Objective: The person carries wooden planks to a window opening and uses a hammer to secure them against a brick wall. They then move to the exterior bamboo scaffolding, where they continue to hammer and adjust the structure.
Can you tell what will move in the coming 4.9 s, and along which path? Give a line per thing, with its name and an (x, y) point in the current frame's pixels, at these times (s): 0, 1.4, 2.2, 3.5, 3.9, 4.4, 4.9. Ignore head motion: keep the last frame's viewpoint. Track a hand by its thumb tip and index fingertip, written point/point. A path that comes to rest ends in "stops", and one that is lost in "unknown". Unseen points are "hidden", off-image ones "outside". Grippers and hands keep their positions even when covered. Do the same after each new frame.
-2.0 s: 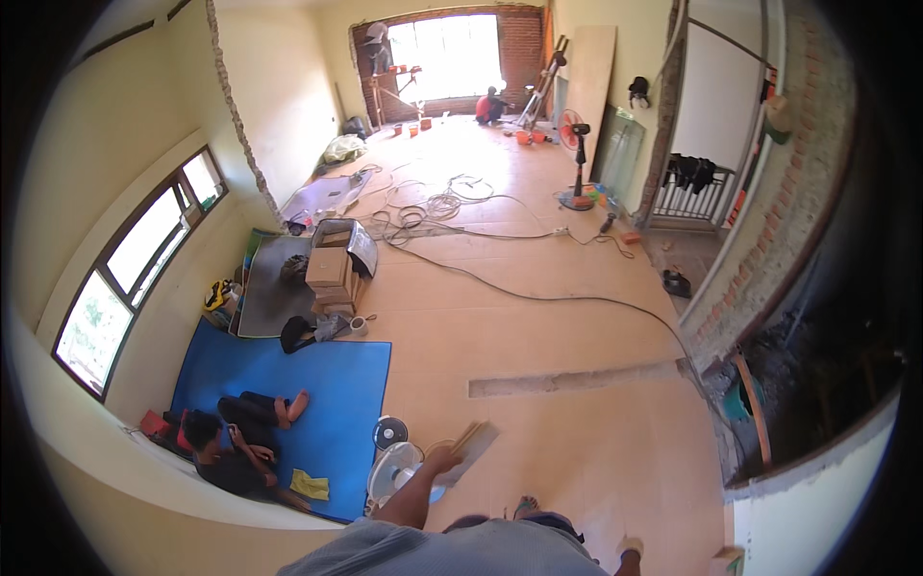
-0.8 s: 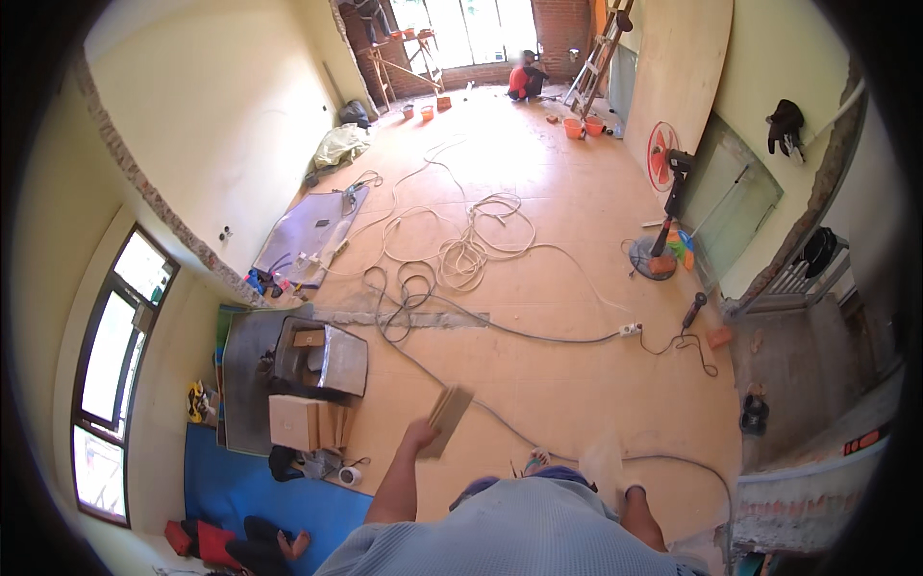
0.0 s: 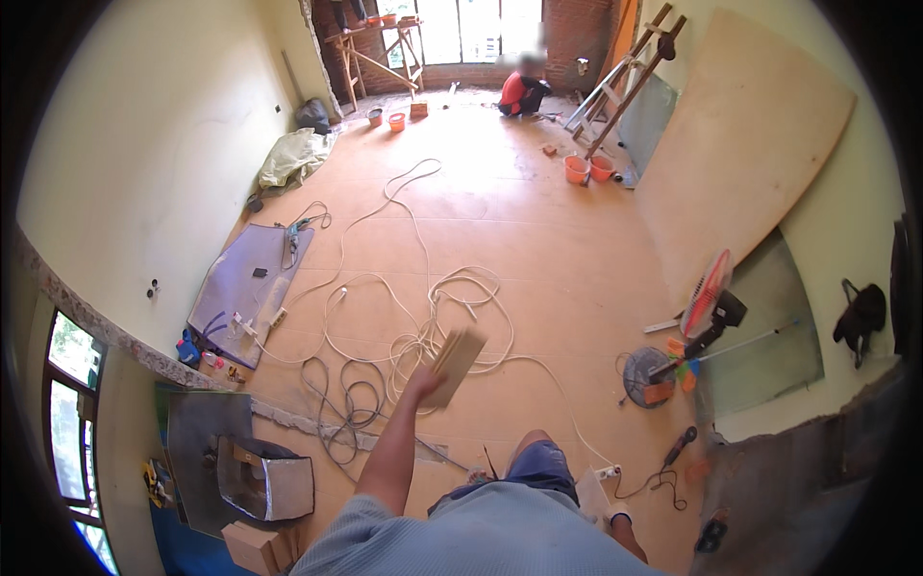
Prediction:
large plywood sheet: (594, 498) (559, 113) (504, 81) (476, 52) (484, 52) (504, 44) (534, 51)
stack of small plywood offcuts: (453, 369) (534, 100) (505, 83) (478, 54) (486, 54) (498, 44) (528, 50)
narrow tan plywood strip: hidden (518, 94) (470, 66) (464, 48) (477, 47) (541, 44) (568, 65)
left hand: (447, 376)/(439, 370) (526, 95)/(529, 105) (467, 62)/(472, 68) (464, 49)/(465, 53) (473, 47)/(474, 53) (497, 35)/(500, 42) (531, 48)/(538, 49)
right hand: (605, 504)/(607, 508) (577, 120)/(573, 123) (525, 78)/(522, 82) (471, 46)/(477, 47) (479, 42)/(481, 45) (539, 44)/(540, 46) (563, 63)/(569, 66)

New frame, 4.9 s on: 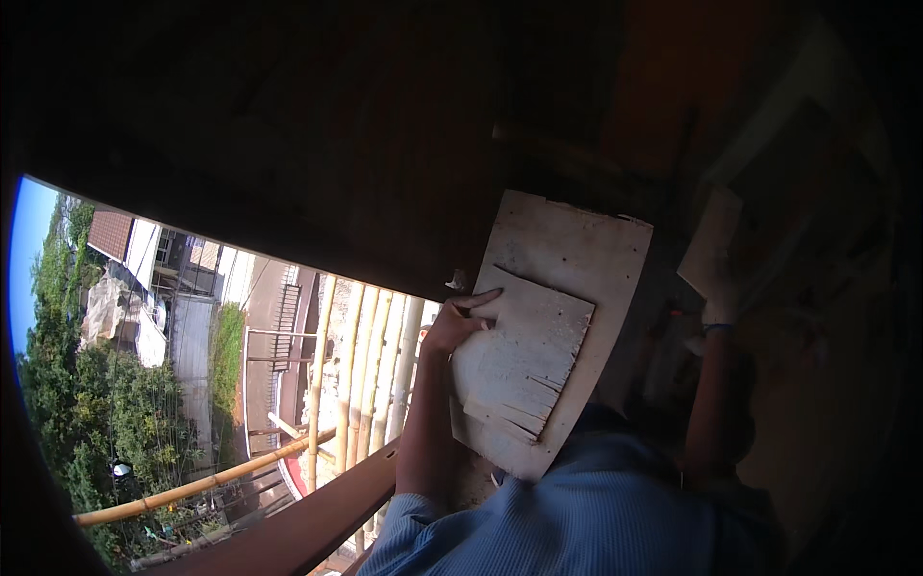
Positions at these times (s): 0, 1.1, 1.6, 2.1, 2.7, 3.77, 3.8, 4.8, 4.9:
large plywood sheet: (545, 328) (568, 295) (575, 309) (573, 313) (558, 322) (536, 281) (534, 281) (529, 247) (529, 247)
stack of small plywood offcuts: (525, 354) (547, 321) (556, 330) (556, 336) (546, 339) (538, 302) (537, 303) (544, 245) (544, 245)
narrow tan plywood strip: (710, 240) (496, 137) (494, 135) (493, 134) (485, 126) (562, 195) (563, 203) (594, 361) (594, 355)
left hand: (495, 327)/(497, 288) (541, 292)/(536, 284) (560, 315)/(547, 292) (558, 317)/(547, 298) (551, 318)/(540, 299) (533, 271)/(509, 250) (533, 265)/(508, 246) (568, 343)/(560, 357) (566, 338)/(559, 355)
right hand: (713, 260)/(720, 244) (509, 128)/(510, 127) (501, 124)/(504, 124) (503, 148)/(501, 121) (486, 134)/(486, 114) (593, 209)/(585, 176) (596, 220)/(588, 186) (628, 336)/(632, 347) (618, 330)/(627, 340)

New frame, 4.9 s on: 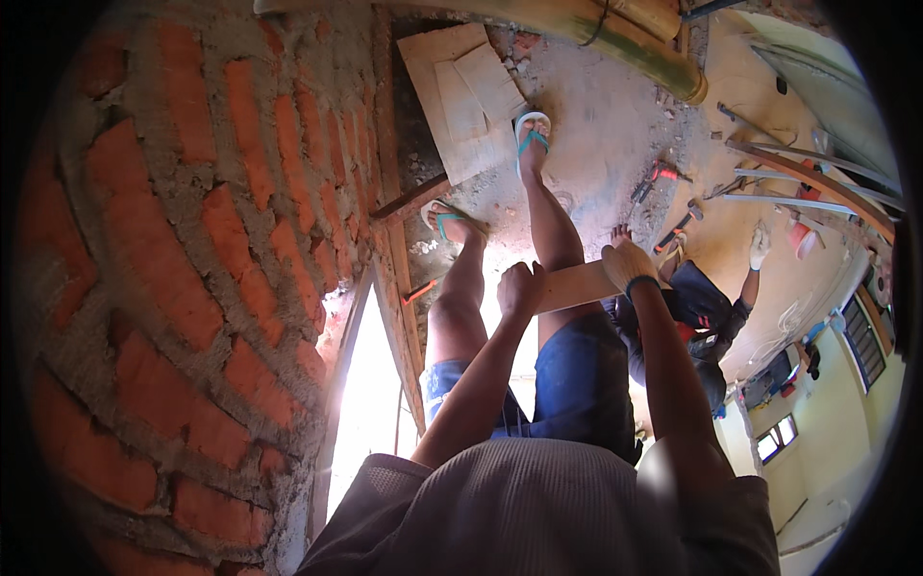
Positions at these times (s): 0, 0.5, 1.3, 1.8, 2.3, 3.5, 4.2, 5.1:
narrow tan plywood strip: (575, 287) (563, 281) (562, 294) (558, 293) (576, 313) (509, 150) (518, 159) (526, 159)
left hand: (536, 263)/(528, 280) (529, 255)/(522, 274) (528, 270)/(523, 284) (524, 267)/(519, 278) (528, 278)/(533, 281) (499, 171)/(498, 155) (494, 163)/(481, 133) (482, 177)/(496, 171)
right hand: (608, 253)/(617, 257) (597, 244)/(602, 256) (595, 264)/(597, 277) (591, 263)/(591, 277) (587, 305)/(592, 301) (572, 147)/(587, 116) (547, 183)/(584, 115) (531, 200)/(555, 124)

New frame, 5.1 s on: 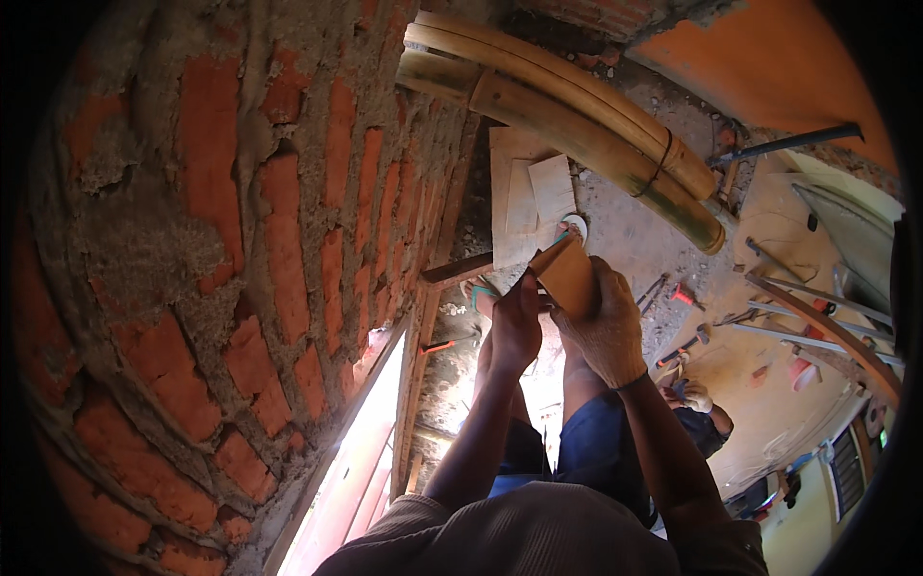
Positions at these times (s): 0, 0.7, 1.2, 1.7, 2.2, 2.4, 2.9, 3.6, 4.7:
narrow tan plywood strip: (565, 275) (566, 287) (557, 238) (511, 106) (430, 39) (431, 38) (431, 38) hidden hidden
left hand: (528, 280)/(540, 275) (492, 262)/(515, 255) (507, 243)/(533, 206) (473, 120)/(495, 116) (447, 142)/(457, 136) (443, 102)/(422, 92) (468, 83)/(414, 85) (463, 86)/(425, 67) (539, 80)/(551, 37)
right hand: (559, 309)/(594, 256) (567, 318)/(594, 266) (554, 272)/(590, 212) (524, 140)/(542, 77) (441, 65)/(460, 35) (447, 65)/(461, 22) (448, 65)/(456, 18) (483, 37)/outside (562, 360)/(561, 355)

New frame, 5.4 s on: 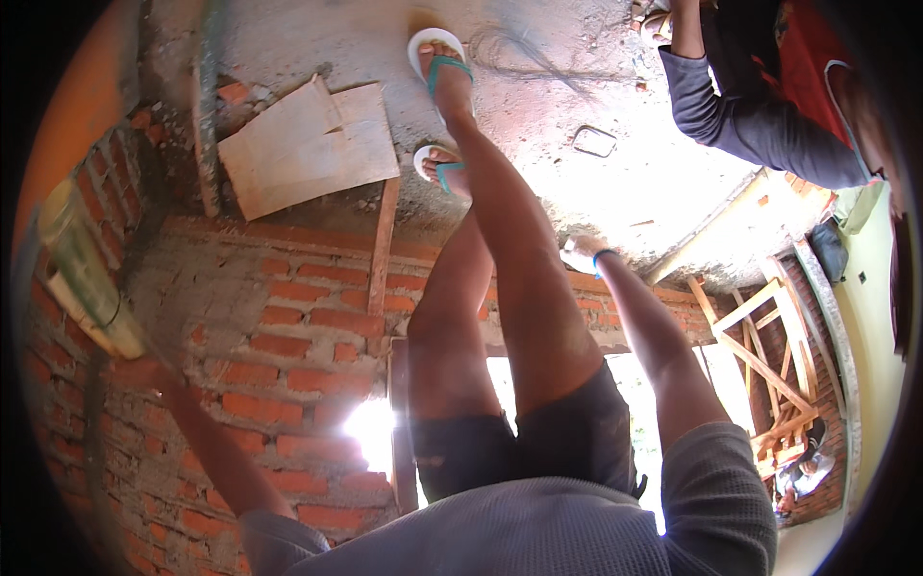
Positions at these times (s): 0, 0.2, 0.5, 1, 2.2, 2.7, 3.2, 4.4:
claw hammer with red and black grip: (527, 243) (527, 243) (522, 229) (521, 227) (143, 357) (161, 367) (162, 359) (175, 359)
left hand: (123, 344)/(106, 353) (115, 356)/(102, 368) (111, 363)/(97, 376) (117, 372)/(100, 381) (331, 329)/(334, 312) (402, 321)/(406, 304) (413, 320)/(417, 303) (404, 313)/(403, 293)
right hand: (563, 252)/(572, 255) (540, 279)/(545, 281) (517, 271)/(519, 264) (507, 255)/(513, 246) (154, 382)/(173, 382) (161, 389)/(181, 393) (164, 379)/(183, 383) (178, 379)/(198, 387)

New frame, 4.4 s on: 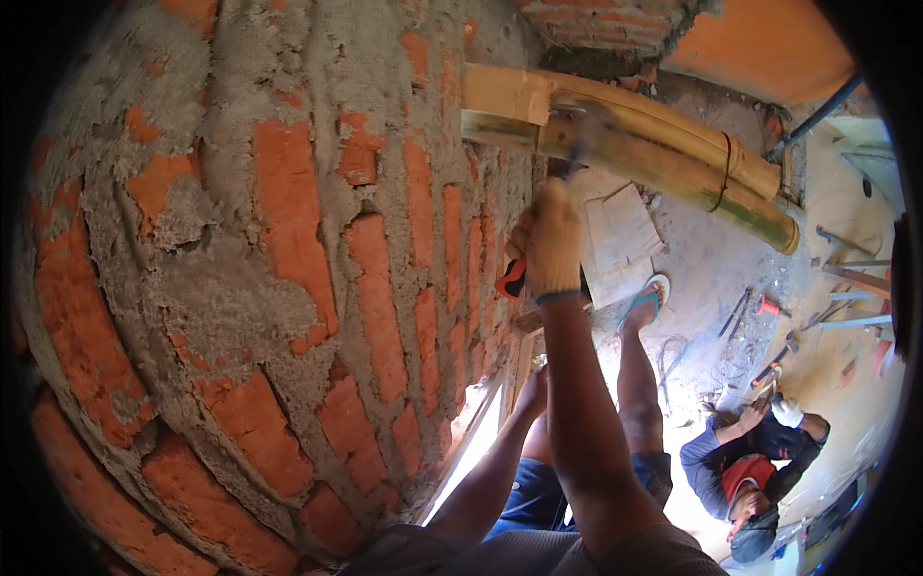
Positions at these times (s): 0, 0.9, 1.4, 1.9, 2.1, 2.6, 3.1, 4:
claw hammer with red and black grip: (565, 176) (545, 148) (542, 151) (539, 156) (542, 170) (540, 161) (534, 168) (553, 186)
right hand: (556, 183)/(540, 211) (540, 150)/(533, 178) (544, 161)/(530, 180) (542, 161)/(525, 189) (543, 169)/(526, 196) (539, 169)/(521, 201) (527, 179)/(512, 207) (531, 192)/(521, 216)

